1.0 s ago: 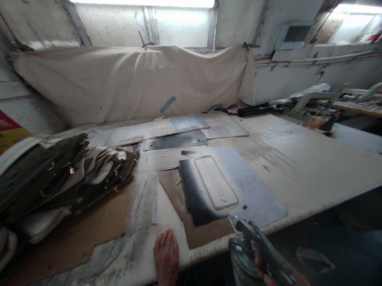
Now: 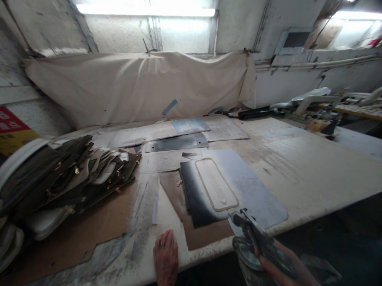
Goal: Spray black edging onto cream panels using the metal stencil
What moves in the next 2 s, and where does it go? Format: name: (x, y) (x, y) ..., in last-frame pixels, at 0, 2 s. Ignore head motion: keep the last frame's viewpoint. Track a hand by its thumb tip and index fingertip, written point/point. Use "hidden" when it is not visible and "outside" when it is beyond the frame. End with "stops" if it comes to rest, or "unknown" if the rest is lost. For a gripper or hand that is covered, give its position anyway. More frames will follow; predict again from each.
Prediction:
right hand: (257, 257)/(253, 249) (257, 242)/(255, 241)

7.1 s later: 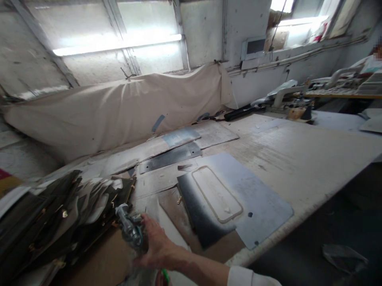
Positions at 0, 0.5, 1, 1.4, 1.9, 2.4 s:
black-edged stencil sheet: (196, 213) (196, 213) (196, 213) (196, 213) (196, 208) (192, 201)
cream rounded panel: (216, 193) (216, 193) (216, 193) (216, 193) (216, 193) (213, 181)

